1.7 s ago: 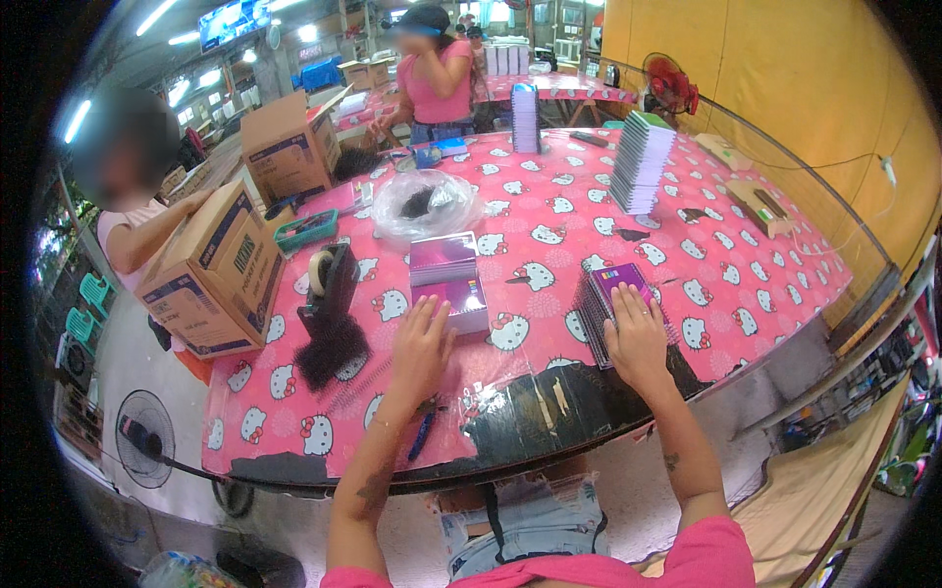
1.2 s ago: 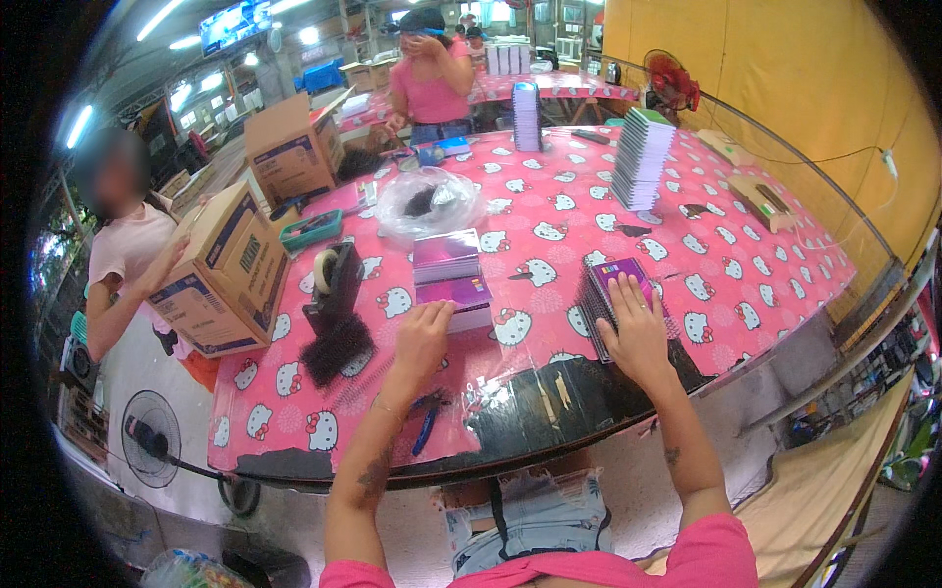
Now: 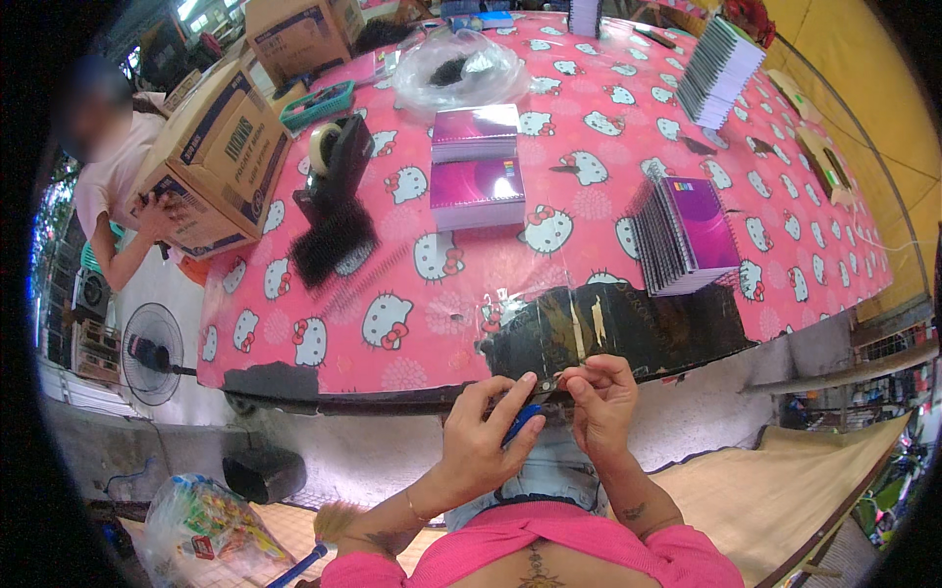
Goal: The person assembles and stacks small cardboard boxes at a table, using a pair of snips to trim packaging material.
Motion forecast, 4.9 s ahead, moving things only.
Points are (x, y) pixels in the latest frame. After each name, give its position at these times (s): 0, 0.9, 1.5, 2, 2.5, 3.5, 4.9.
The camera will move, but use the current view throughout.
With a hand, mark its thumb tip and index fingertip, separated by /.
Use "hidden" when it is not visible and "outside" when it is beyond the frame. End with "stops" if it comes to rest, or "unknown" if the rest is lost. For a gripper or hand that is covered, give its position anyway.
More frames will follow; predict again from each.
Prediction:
left hand: (537, 422)/(529, 376) (541, 424)/(540, 384) (543, 423)/(540, 383) (543, 420)/(541, 382) (525, 407)/(516, 369) (529, 413)/(537, 386) (515, 405)/(519, 375)

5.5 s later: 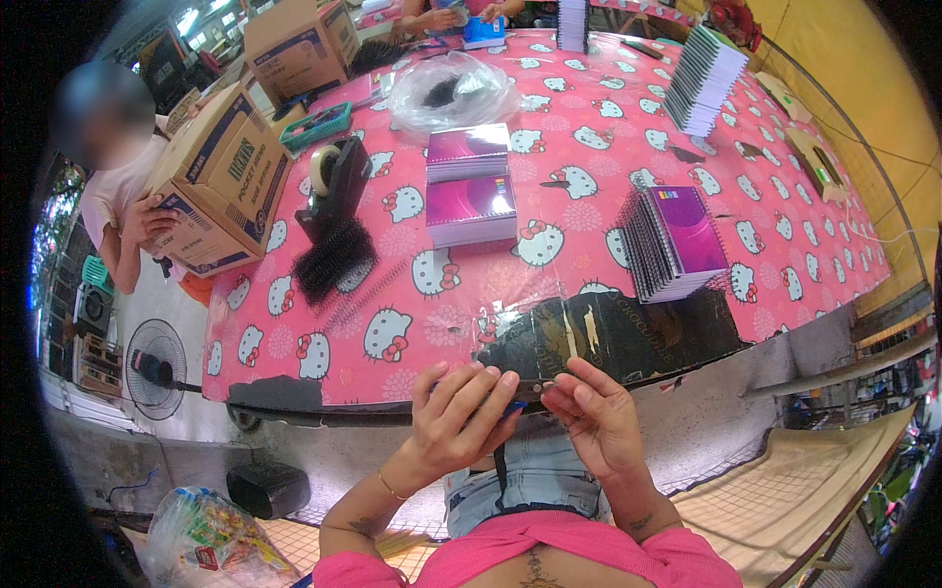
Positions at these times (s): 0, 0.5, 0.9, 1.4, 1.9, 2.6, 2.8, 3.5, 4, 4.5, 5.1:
blue-handled snips: (521, 403) (523, 405) (519, 406) (524, 404) (516, 405) (498, 410) (498, 412) (487, 409) (494, 397) (493, 391) (474, 350)
left hand: (510, 410)/(510, 379) (513, 413)/(516, 384) (513, 409)/(514, 379) (516, 409)/(515, 378) (513, 404)/(510, 373) (509, 409)/(502, 370) (511, 413)/(504, 374) (511, 408)/(503, 366) (483, 388)/(517, 371) (469, 368)/(517, 360) (485, 359)/(476, 319)
right hand: (582, 391)/(570, 360) (578, 393)/(567, 361) (579, 390)/(570, 358) (579, 389)/(571, 358) (574, 394)/(565, 365) (579, 391)/(572, 368) (580, 391)/(574, 367) (591, 379)/(598, 350) (597, 377)/(593, 350) (596, 381)/(586, 354) (579, 374)/(571, 351)

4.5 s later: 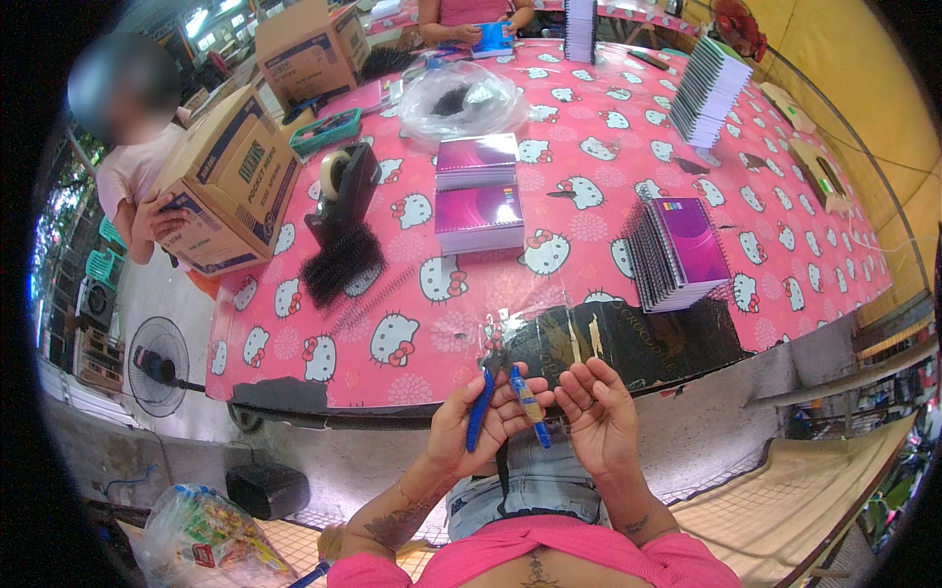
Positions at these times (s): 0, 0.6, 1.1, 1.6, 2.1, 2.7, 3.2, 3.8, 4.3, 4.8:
blue-handled snips: (502, 394) (484, 354) (474, 392) stops
small purple notebook: (478, 209) (478, 209) (475, 210) (574, 368) (552, 373) (546, 366) (553, 371) (547, 377) (545, 381) (542, 373)
black spiral binding coil: hidden hidden hidden hidden (378, 281) (484, 342) (492, 346) (498, 344) (490, 346) (484, 335)
left hand: (475, 374)/(523, 366) (492, 364)/(483, 325) (478, 242)/(481, 217) (552, 367)/(567, 342) (400, 289)/(394, 276) (489, 357)/(489, 340) (495, 358)/(493, 340) (506, 361)/(504, 346) (491, 376)/(494, 350) (480, 351)/(481, 328)
right hand: (599, 388)/(591, 361) (583, 381)/(575, 358) (559, 383)/(551, 370) (573, 372)/(585, 348) (566, 368)/(567, 352) (560, 363)/(556, 348) (566, 367)/(564, 354) (563, 373)/(560, 360) (562, 373)/(558, 360) (558, 362)/(554, 348)

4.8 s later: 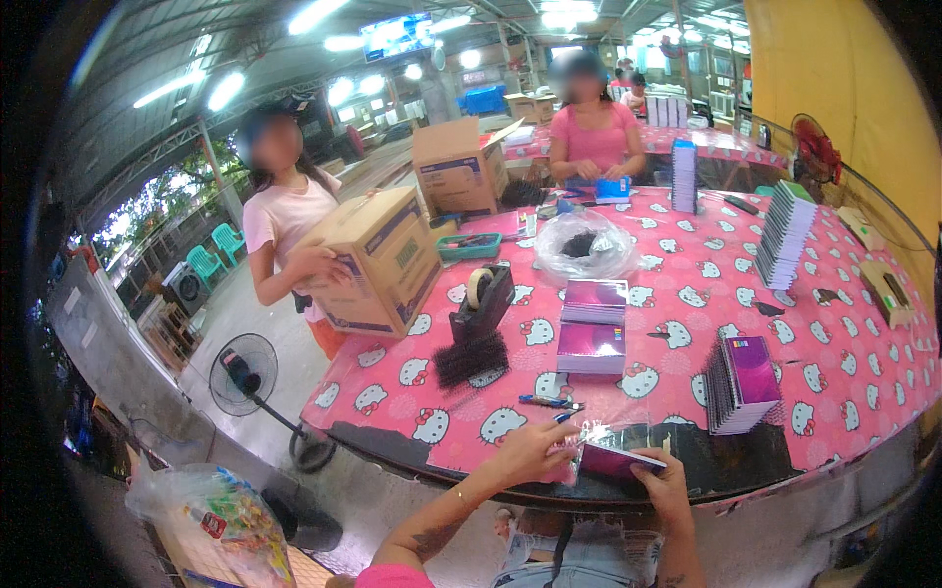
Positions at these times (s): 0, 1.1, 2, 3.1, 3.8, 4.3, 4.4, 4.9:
blue-handled snips: (555, 409) (555, 409) (555, 409) (555, 409) (555, 409) (555, 409) (557, 409) (591, 477)
small purple notebook: (618, 463) (616, 473) (604, 475) (598, 462) (632, 453) (618, 450) (619, 459) (623, 451)
black spiral binding coil: (577, 437) (590, 446) (589, 458) (601, 452) (633, 445) (618, 441) stops
left hand: (571, 448)/(576, 431) (595, 461)/(592, 429) (602, 449)/(570, 391) (634, 514)/(636, 456) (610, 457)/(618, 439) (598, 445)/(599, 427) (578, 425)/(575, 400) (579, 467)/(594, 468)
right hand: (631, 468)/(630, 456) (628, 481)/(629, 467) (606, 476)/(609, 457) (618, 474)/(637, 438) (629, 467)/(631, 439) (627, 454)/(630, 441) (627, 452)/(630, 440) (620, 450)/(625, 442)

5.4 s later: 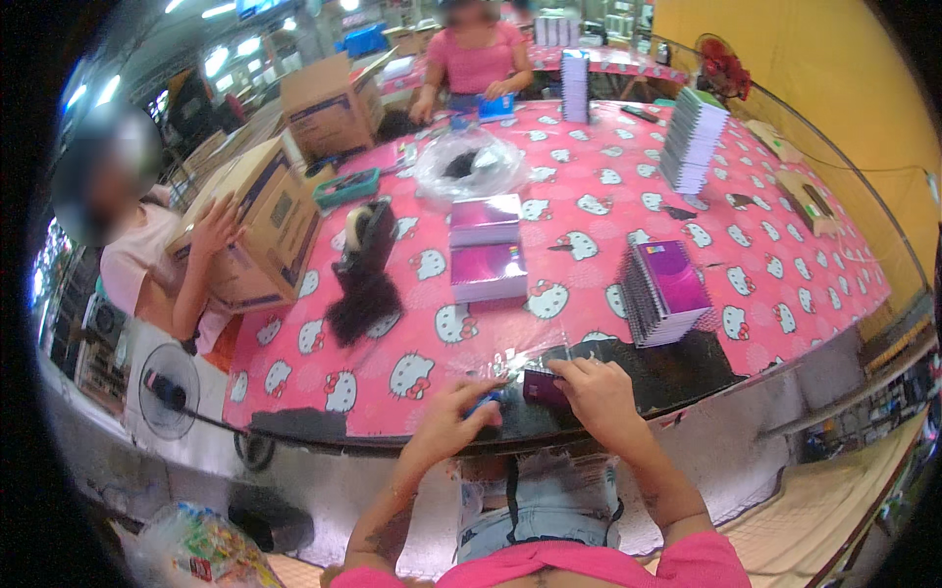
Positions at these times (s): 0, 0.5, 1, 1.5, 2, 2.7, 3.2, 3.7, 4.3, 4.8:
blue-handled snips: (483, 401) (454, 380) (441, 384) (427, 389) stops
small purple notebook: (548, 390) (725, 203) (664, 262) (674, 277) stops
small purple notebook: (487, 265) (487, 265) (487, 265) (505, 329) (546, 383) (540, 386) (543, 385) (544, 386) (541, 389) (539, 392)
black spiral binding coil: (546, 373) (597, 317) (639, 266) (651, 281) stops
black spiral binding coil: hidden hidden hidden hidden hidden hidden hidden (399, 322) (490, 368) (486, 372)
left hand: (493, 406)/(493, 380) (478, 373)/(468, 350) (475, 342)/(468, 317) (492, 319)/(503, 299) (396, 323)/(389, 312) (405, 342)/(402, 332) (399, 344)/(392, 338) (405, 331)/(405, 320) (492, 380)/(495, 368) (488, 377)/(489, 371)
right hand: (559, 380)/(559, 367) (704, 250)/(697, 242) (664, 290)/(648, 284) (596, 370)/(605, 333) (561, 386)/(572, 364) (555, 391)/(551, 377) stops

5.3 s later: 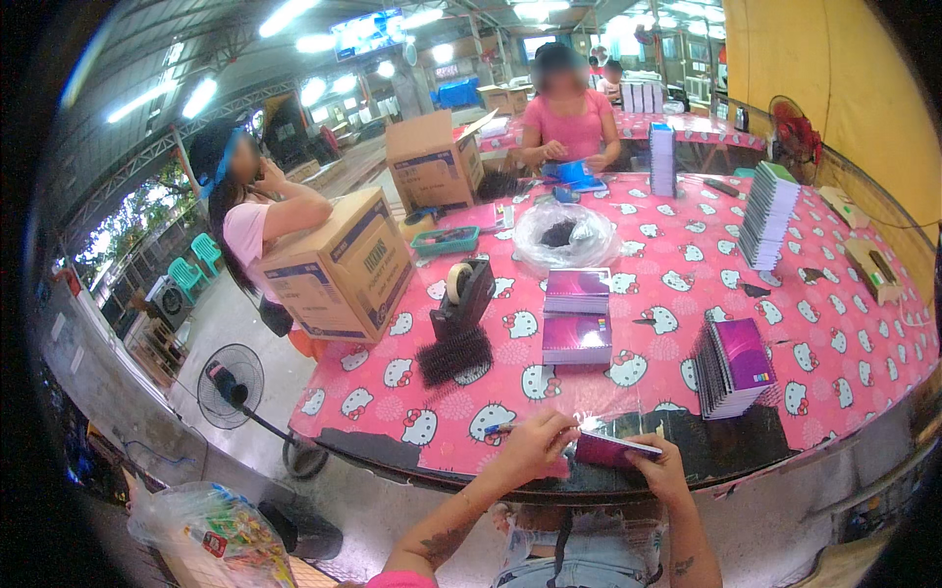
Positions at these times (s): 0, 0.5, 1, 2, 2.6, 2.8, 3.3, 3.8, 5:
small purple notebook: (612, 451) (612, 453) (617, 459) (626, 450) (626, 438) (639, 438) (623, 451) (577, 501) (613, 440)
black spiral binding coil: (571, 426) (572, 432) (577, 437) (594, 423) (585, 407) (604, 414) (593, 431) (456, 458) (585, 408)
left hand: (573, 433)/(572, 423) (577, 444)/(580, 427) (583, 450)/(583, 433) (606, 455)/(604, 413) (622, 480)/(613, 423) (631, 457)/(616, 398) (613, 467)/(615, 433) (610, 584)/(606, 552) (658, 486)/(650, 418)
right hand: (625, 456)/(625, 444) (624, 459)/(623, 448) (629, 464)/(629, 452) (633, 452)/(636, 438) (624, 444)/(626, 427) (623, 446)/(625, 424) (618, 457)/(615, 441) (618, 555)/(627, 521) (631, 450)/(629, 435)

